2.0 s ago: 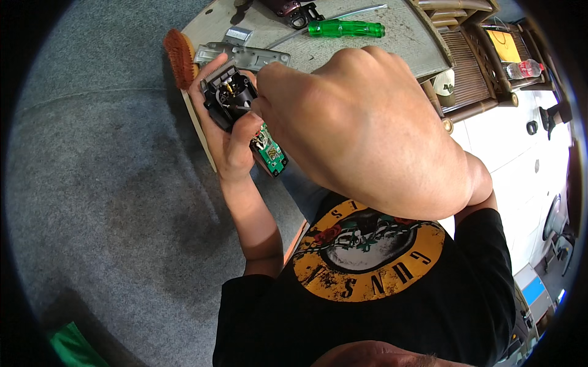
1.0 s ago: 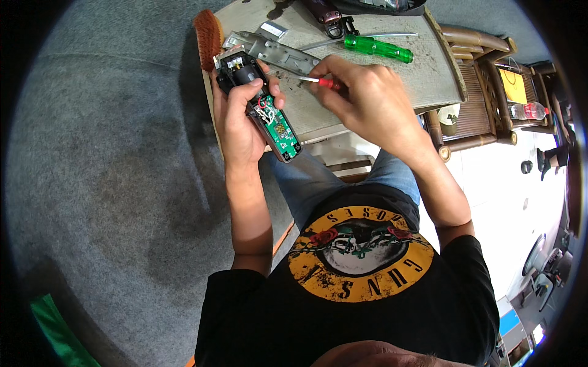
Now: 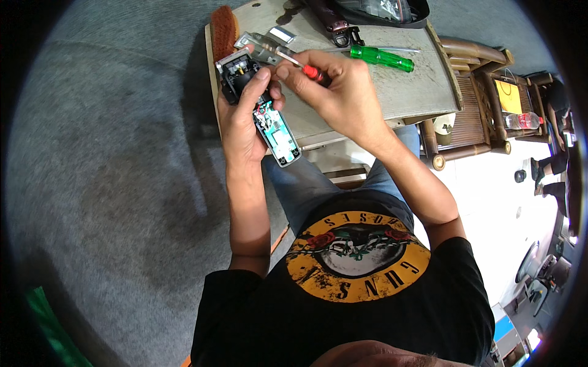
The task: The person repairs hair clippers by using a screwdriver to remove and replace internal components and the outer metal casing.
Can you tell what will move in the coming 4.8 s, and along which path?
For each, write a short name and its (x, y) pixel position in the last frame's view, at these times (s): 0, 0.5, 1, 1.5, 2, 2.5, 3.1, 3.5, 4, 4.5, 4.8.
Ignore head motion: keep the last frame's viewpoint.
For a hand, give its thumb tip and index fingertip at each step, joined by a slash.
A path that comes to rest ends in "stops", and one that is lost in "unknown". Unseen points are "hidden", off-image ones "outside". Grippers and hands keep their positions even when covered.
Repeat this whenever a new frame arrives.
red and clear handled screwdriver: (308, 70) (318, 73) (317, 80) (316, 79) (334, 85) (334, 75) (335, 86) (339, 80) (348, 73) (329, 97) (298, 109)
left hand: (265, 73)/(251, 49) (273, 77)/(256, 47) (272, 81)/(257, 48) (274, 81)/(257, 49) (282, 86)/(265, 49) (281, 86)/(265, 49) (281, 85)/(265, 49) (269, 72)/(267, 48) (259, 69)/(268, 49) (249, 70)/(255, 52) (239, 70)/(245, 52)
right hand: (287, 78)/(287, 72) (315, 78)/(320, 71) (331, 82)/(335, 73) (331, 84)/(334, 74) (339, 95)/(348, 73) (345, 81)/(352, 62) (354, 88)/(364, 92) (358, 80)/(366, 88) (368, 75)/(372, 71) (334, 107)/(335, 89) (309, 102)/(305, 91)

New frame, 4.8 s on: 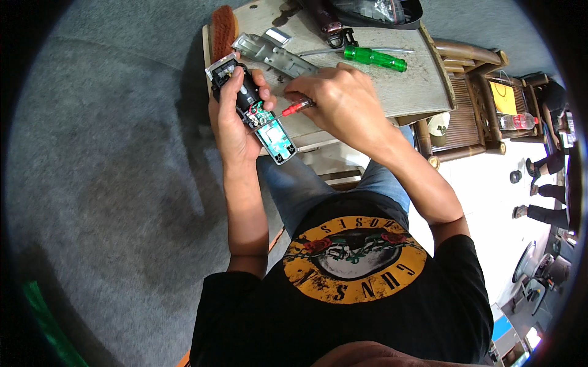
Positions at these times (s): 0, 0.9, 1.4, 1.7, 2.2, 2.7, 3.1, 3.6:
opened hair clipper with green circuit board: (253, 108) (257, 111) (258, 110) (259, 112) (260, 111) (261, 112) stops
red and clear handled screwdriver: (291, 109) (300, 89) (321, 77) (323, 79) (324, 78) (324, 76) (324, 78) (325, 73)
left hand: (234, 71)/(240, 54) (261, 81)/(252, 52) (263, 82)/(252, 53) (265, 84)/(253, 54) (266, 84)/(255, 53) (266, 83)/(258, 53) (267, 83)/(259, 54) (273, 82)/(263, 54)
right hand: (303, 103)/(298, 91) (273, 84)/(273, 77) (330, 85)/(336, 69) (335, 88)/(339, 72) (335, 88)/(339, 71) (340, 85)/(341, 70) (338, 91)/(339, 73) (345, 89)/(352, 60)

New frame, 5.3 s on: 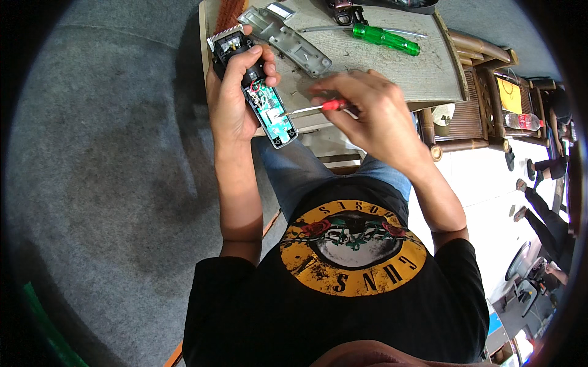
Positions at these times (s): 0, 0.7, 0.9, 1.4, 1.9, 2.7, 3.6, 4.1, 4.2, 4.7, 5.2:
opened hair clipper with green circuit board: (254, 86) (256, 87) (258, 89) (260, 89) (260, 89) (270, 92) (276, 89) (270, 86) (267, 88) (275, 101) (269, 100)
red and clear handled screwdriver: (329, 106) (320, 45) (307, 42) (319, 53) (326, 56) (340, 57) (344, 75) (349, 71) (349, 68) (336, 83) (305, 88)
left hand: (253, 49)/(254, 28) (260, 50)/(255, 28) (266, 53)/(261, 28) (270, 57)/(261, 27) (270, 59)/(258, 28) (287, 65)/(274, 31) (303, 66)/(300, 36) (293, 62)/(291, 36) (284, 65)/(285, 34) (285, 91)/(272, 31) (286, 92)/(245, 28)
right hand: (328, 108)/(321, 86) (294, 58)/(295, 52) (281, 49)/(278, 49) (312, 62)/(318, 44) (335, 64)/(339, 53) (334, 58)/(352, 49) (356, 72)/(365, 82) (359, 66)/(366, 79) (361, 66)/(366, 75) (350, 87)/(347, 76) (332, 96)/(341, 87)

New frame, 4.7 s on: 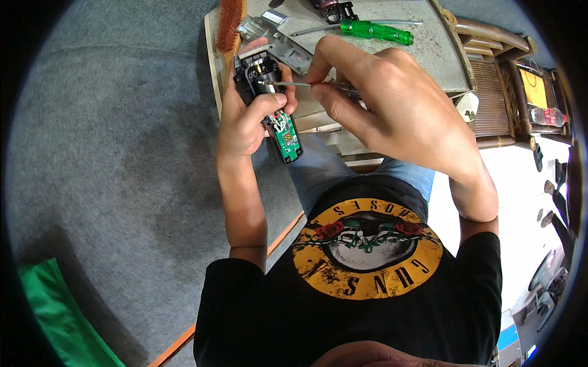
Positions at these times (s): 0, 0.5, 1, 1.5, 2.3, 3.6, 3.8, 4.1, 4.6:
opened hair clipper with green circuit board: (272, 106) (264, 106) (272, 103) (273, 103) (279, 115) (284, 116) (286, 119) (288, 121) (290, 122)
red and clear handled screwdriver: (314, 85) (280, 95) (303, 55) (303, 75) (275, 95) (276, 71) (278, 65) (278, 78) (280, 72)
left hand: (279, 97)/(264, 40) (278, 97)/(236, 42) (274, 85)/(246, 42) (274, 90)/(256, 44) (280, 104)/(240, 44) (283, 111)/(254, 48) (283, 114)/(266, 49) (284, 112)/(266, 48) (288, 117)/(271, 52)
right hand: (329, 88)/(325, 77) (308, 99)/(315, 89) (313, 73)/(313, 62) (292, 87)/(285, 77) (283, 101)/(284, 84) (272, 85)/(264, 71) (271, 83)/(264, 69) (279, 87)/(276, 75) (277, 88)/(270, 77)

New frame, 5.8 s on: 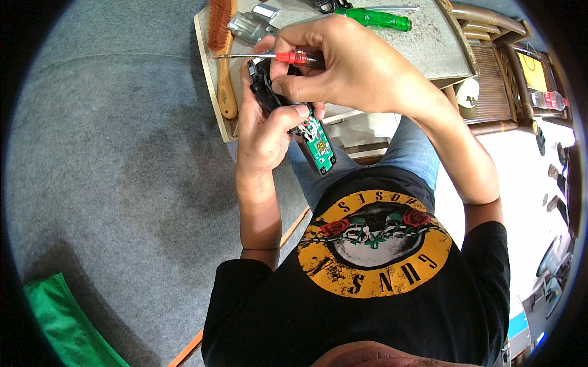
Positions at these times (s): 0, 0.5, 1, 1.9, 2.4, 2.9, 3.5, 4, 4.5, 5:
opened hair clipper with green circuit board: (296, 116) (287, 115) (278, 115) (301, 124) (300, 123) (296, 122) (299, 120) stops
red and clear handled screwdriver: (281, 57) (299, 76) (310, 90) (289, 60) (285, 59) (298, 54) (332, 77) (331, 79) (330, 80) (335, 80)
left hand: (298, 111)/(272, 43) (306, 118)/(250, 42) (314, 138)/(246, 48) (270, 96)/(292, 68) (263, 93)/(300, 69) (255, 94)/(292, 66) (255, 92)/(287, 57) (253, 92)/(297, 64) (255, 93)/(294, 61) (264, 95)/(284, 56)
right hand: (286, 82)/(282, 77) (289, 104)/(291, 95) (294, 121)/(303, 113) (288, 90)/(292, 91) (286, 86)/(290, 88) (306, 67)/(304, 65) (342, 82)/(333, 68) (341, 83)/(331, 68) (341, 84)/(331, 71) (342, 84)/(337, 71)

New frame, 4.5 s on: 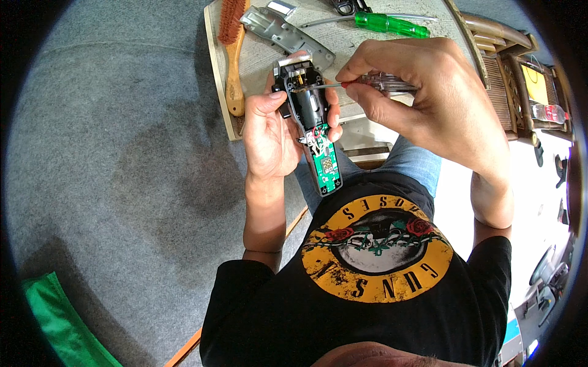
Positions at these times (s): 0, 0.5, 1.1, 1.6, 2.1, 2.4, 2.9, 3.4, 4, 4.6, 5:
opened hair clipper with green circuit board: (311, 123) (313, 121) (312, 116) (308, 115) (301, 118) (300, 120) (301, 123) (301, 122) (301, 121) (303, 120) (297, 122)
red and clear handled screwdriver: (350, 84) (355, 85) (353, 88) (343, 76) (325, 73) (320, 69) (308, 52) (308, 69) (296, 70) stops
left hand: (266, 91)/(308, 61) (276, 94)/(298, 55) (287, 99)/(293, 55) (275, 95)/(290, 55) (259, 90)/(294, 61) (253, 87)/(296, 70) (255, 86)/(297, 78) (263, 89)/(300, 67) (263, 85)/(299, 66) (258, 84)/(300, 69) (260, 83)/(299, 71)
right hand: (361, 90)/(351, 75) (362, 89)/(357, 76) (364, 87)/(361, 66) (360, 86)/(363, 63) (347, 84)/(353, 60) (338, 79)/(346, 55) (327, 75)/(340, 49) (325, 90)/(347, 58) (311, 95)/(341, 52) (303, 82)/(306, 39) (299, 75)/(304, 34)

